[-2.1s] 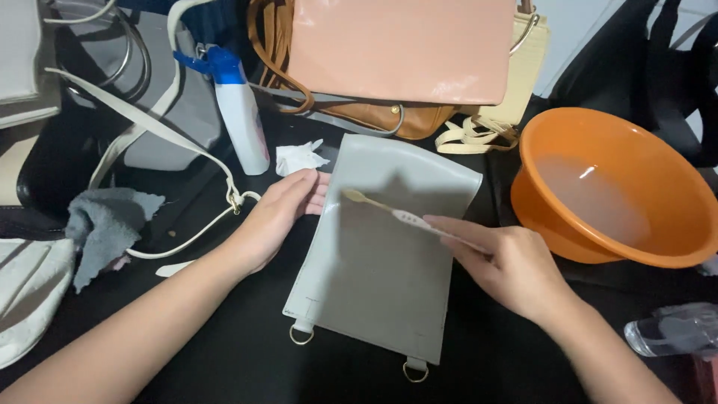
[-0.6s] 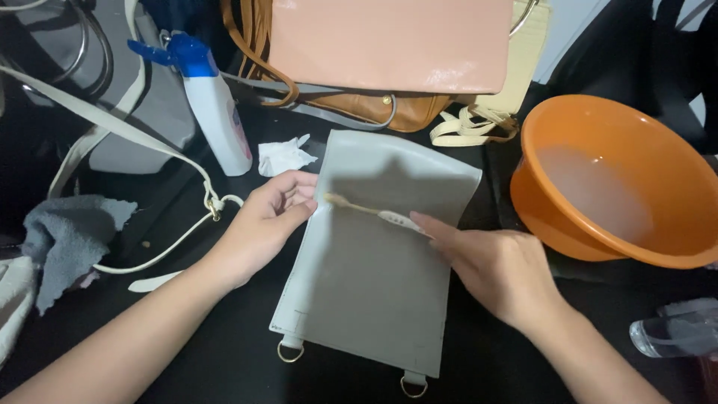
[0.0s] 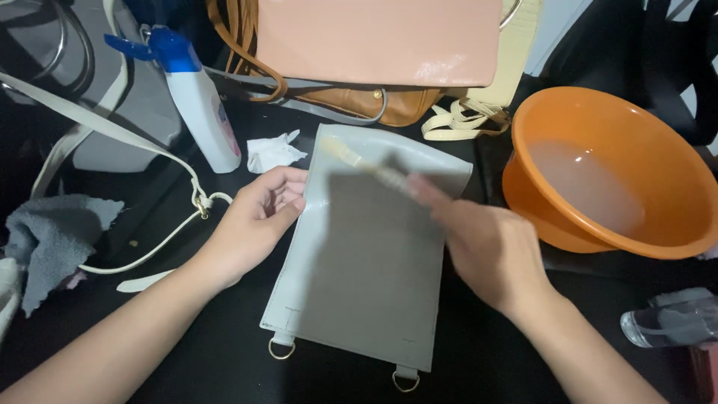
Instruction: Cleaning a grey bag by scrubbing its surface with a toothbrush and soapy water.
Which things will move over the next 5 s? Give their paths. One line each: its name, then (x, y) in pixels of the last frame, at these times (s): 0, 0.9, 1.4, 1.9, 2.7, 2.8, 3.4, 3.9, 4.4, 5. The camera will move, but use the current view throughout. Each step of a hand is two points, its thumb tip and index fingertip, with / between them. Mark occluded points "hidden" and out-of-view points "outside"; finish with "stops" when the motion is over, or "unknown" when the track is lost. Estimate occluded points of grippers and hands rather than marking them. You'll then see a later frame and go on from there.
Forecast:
white and yellow toothbrush: (395, 180) (433, 170) (454, 184) (451, 188) (441, 222) (470, 189) (479, 192) (464, 223) (465, 185) (404, 262)
right hand: (462, 227)/(413, 182) (482, 219)/(460, 178) (489, 237)/(482, 201) (471, 230)/(493, 235) (475, 253)/(500, 257) (491, 241)/(515, 241) (503, 243)/(527, 244) (503, 259)/(525, 263) (483, 232)/(509, 236) (444, 283)/(483, 294)

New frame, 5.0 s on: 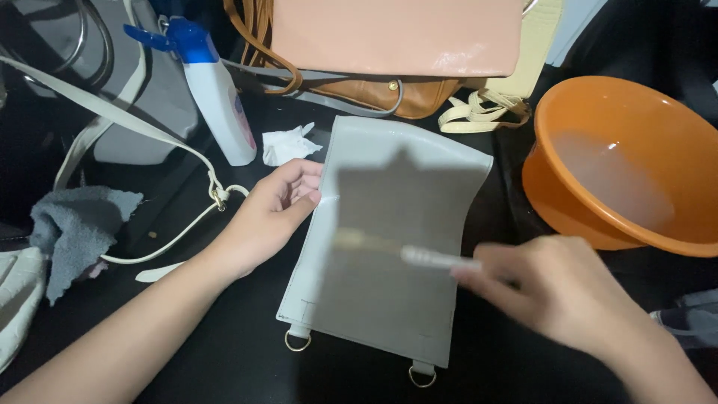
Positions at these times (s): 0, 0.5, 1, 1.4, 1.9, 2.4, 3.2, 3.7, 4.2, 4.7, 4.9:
white and yellow toothbrush: (420, 256) (407, 230) (390, 242) (381, 276) (417, 225) (423, 310) (480, 252) (465, 326) (468, 263) (490, 296) (466, 311)
right hand: (461, 277)/(501, 289) (455, 269)/(419, 235) (430, 270)/(408, 255) (438, 289)/(399, 267) (469, 273)/(424, 242) (483, 306)/(429, 288) (531, 299)/(524, 304) (532, 331)/(493, 316) (523, 296)/(498, 270) (543, 309)/(507, 290) (526, 320)/(493, 303)

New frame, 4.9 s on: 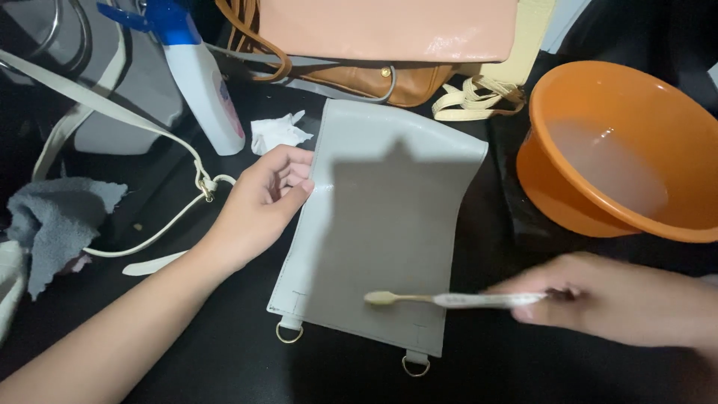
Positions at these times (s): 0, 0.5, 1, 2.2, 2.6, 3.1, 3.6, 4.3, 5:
white and yellow toothbrush: (460, 300) (490, 222) (456, 221) (519, 243) (529, 232) (524, 296) (541, 238) (535, 236) (528, 242)
right hand: (521, 308)/(488, 292) (519, 223)/(526, 225) (477, 227)/(459, 232) (542, 270)/(529, 257) (548, 252)/(534, 243) (548, 291)/(531, 293) (561, 255)/(547, 253) (562, 252)/(540, 253) (559, 253)/(519, 245)

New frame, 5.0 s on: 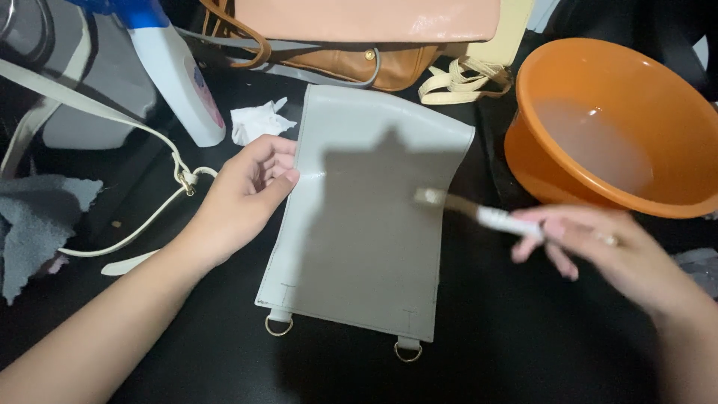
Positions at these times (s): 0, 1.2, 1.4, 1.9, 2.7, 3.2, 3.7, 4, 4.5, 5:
white and yellow toothbrush: (516, 224) (466, 272) (464, 226) (442, 276) (419, 256) (451, 200) (457, 209) (402, 274) (400, 269) (389, 225)
right hand: (546, 233)/(507, 227) (505, 269)/(465, 260) (499, 247)/(473, 237) (477, 278)/(450, 275) (460, 268)/(429, 250) (476, 233)/(460, 216) (489, 229)/(473, 229) (445, 276)/(412, 267) (441, 275)/(412, 257) (430, 238)/(404, 222)

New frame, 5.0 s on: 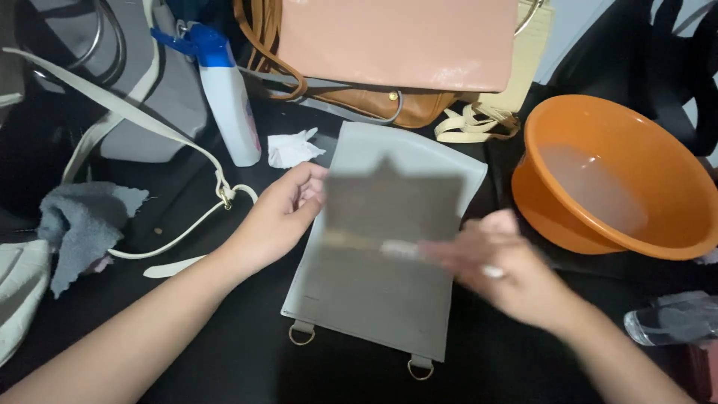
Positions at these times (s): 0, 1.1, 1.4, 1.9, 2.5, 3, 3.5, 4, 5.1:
white and yellow toothbrush: (408, 250) (396, 246) (410, 195) (394, 231) (410, 243) (435, 229) (454, 229) (467, 294) (526, 245)
left hand: (320, 193)/(331, 186) (317, 175)/(329, 195) (307, 165)/(333, 182) (307, 163)/(332, 179) (309, 167)/(332, 183) (312, 167)/(333, 189) (314, 169)/(331, 191) (315, 172)/(327, 197) (325, 192)/(336, 196)
right hand: (446, 265)/(423, 249) (435, 264)/(404, 238) (444, 233)/(424, 201) (459, 247)/(413, 219) (475, 260)/(435, 252) (481, 259)/(473, 263) (503, 272)/(471, 248) (517, 302)/(469, 272) (572, 291)/(530, 248)

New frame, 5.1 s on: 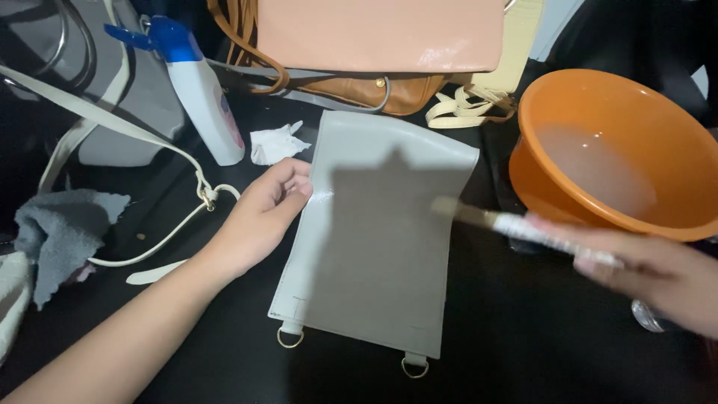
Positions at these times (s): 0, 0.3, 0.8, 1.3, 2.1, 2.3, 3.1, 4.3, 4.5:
white and yellow toothbrush: (523, 229) (514, 229) (453, 323) (434, 260) (503, 283) (510, 303) (441, 270) (390, 247) (372, 286)
left hand: (308, 185)/(320, 188) (308, 185)/(319, 190) (307, 185)/(318, 189) (307, 185)/(317, 189) (303, 185)/(318, 188) (305, 185)/(318, 188) (305, 186)/(315, 192) (304, 182)/(306, 194) (305, 183)/(312, 191)
right hand: (572, 274)/(527, 232) (560, 268)/(515, 227) (509, 319)/(457, 300) (482, 288)/(439, 265) (547, 297)/(503, 277) (556, 302)/(511, 290) (474, 282)/(444, 273) (419, 278)/(398, 253) (409, 295)/(382, 280)

